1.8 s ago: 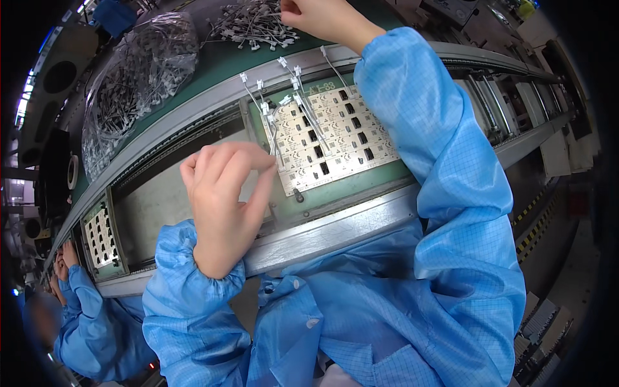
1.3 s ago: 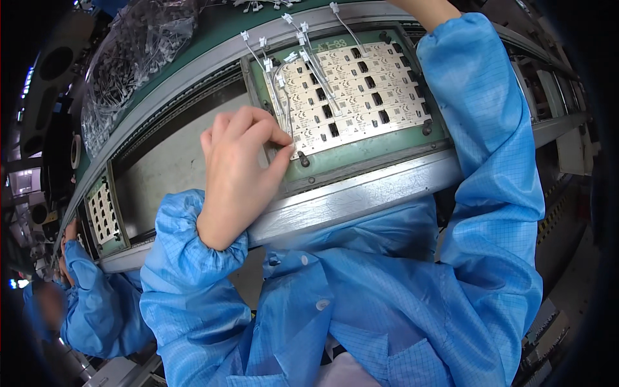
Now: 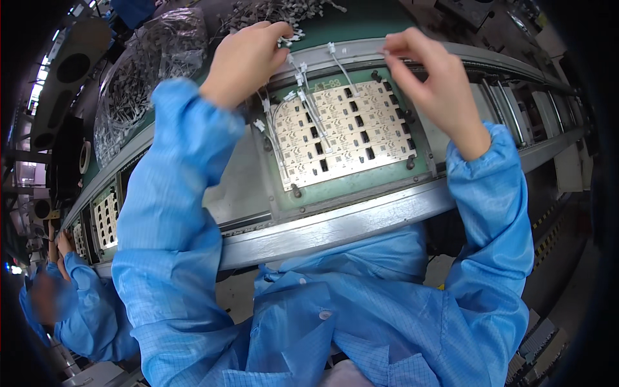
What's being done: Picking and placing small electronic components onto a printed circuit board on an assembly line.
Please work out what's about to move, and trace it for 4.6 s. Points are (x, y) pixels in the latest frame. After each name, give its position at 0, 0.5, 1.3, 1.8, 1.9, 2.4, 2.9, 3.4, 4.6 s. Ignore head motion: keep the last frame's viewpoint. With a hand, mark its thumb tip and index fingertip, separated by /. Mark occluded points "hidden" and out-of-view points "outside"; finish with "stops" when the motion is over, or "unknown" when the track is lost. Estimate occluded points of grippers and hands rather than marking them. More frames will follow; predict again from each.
grey wire with white connectors: (366, 52) (347, 79) (330, 64) (344, 73) (347, 75) (361, 85) stops
grey wire with white connectors: (286, 41) (289, 44) (206, 18) (275, 129) (283, 130) (314, 128) (320, 128) (317, 134) (332, 134)
grey wire with white connectors: hidden hidden hidden (277, 17) (275, 8) hidden hidden hidden (401, 64)
left hand: (279, 54)/(285, 38) (280, 47)/(292, 38) outside/(214, 1) (298, 143)/(296, 142) (312, 147)/(307, 146) (313, 166)/(311, 162) (324, 166)/(327, 162) (308, 170)/(312, 163) (236, 43)/(251, 33)
right hand: (391, 56)/(390, 44) (363, 103)/(366, 98) (342, 72)/(337, 62) (276, 25)/(286, 27) (276, 9)/(287, 13) outside/(371, 2) (362, 6)/(363, 11) (353, 10)/(353, 15) (396, 96)/(398, 84)

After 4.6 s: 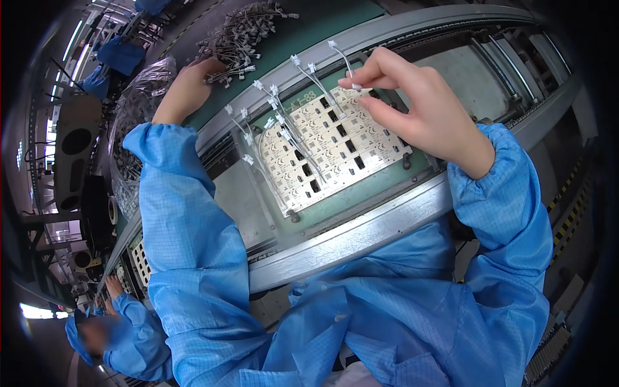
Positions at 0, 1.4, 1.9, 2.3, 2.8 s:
grey wire with white connectors: (346, 63) (334, 107) (334, 101) stops
grey wire with white connectors: (217, 75) (272, 60) (343, 159) (363, 131) (328, 111)
grey wire with white connectors: hidden hidden hidden (286, 15) outside
left hand: (212, 82)/(223, 67) (244, 65)/(253, 51) (320, 172)/(324, 160) (359, 172)/(355, 154) (340, 160)/(339, 147)
right hand: (364, 96)/(363, 82) (368, 121)/(367, 117) (383, 133)/(367, 127) (300, 16)/(299, 8) outside

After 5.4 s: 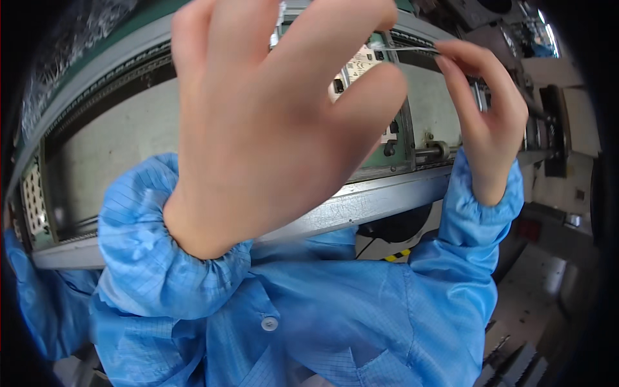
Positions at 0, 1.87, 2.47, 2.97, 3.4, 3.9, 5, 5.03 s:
grey wire with white connectors: (406, 48) (364, 77) (368, 93) stops
left hand: (314, 96)/(344, 75) (287, 85)/(314, 66) (261, 92)/(276, 81) (265, 80)/(279, 68) (342, 32)/(335, 20) (329, 37)/(329, 18) (268, 1)/outside (274, 3)/outside
right hand: (445, 66)/(437, 45) (404, 144)/(382, 129) (329, 24)/(302, 13) (335, 13)/(316, 10) (353, 17)/(344, 16) (353, 23)/(343, 20) (361, 28)/(359, 25) (361, 27)/(359, 24)

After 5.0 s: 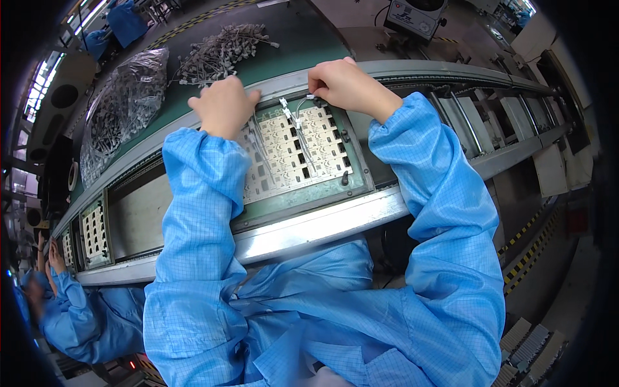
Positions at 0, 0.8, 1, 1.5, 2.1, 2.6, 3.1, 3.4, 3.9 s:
left hand: (249, 93)/(230, 90) (273, 109)/(280, 104) (279, 102)/(283, 99) (214, 102)/(201, 104) (228, 113)/(231, 107) (234, 116)/(241, 113) (219, 125)/(236, 115) (216, 117)/(232, 105) (92, 183)/(86, 176)
right hand: (317, 91)/(315, 88) (318, 90)/(315, 91) (319, 87)/(314, 88) (319, 76)/(316, 75) (320, 71)/(318, 70) (320, 74)/(317, 72) (323, 71)/(321, 67) (326, 68)/(322, 64) (217, 195)/(198, 181)

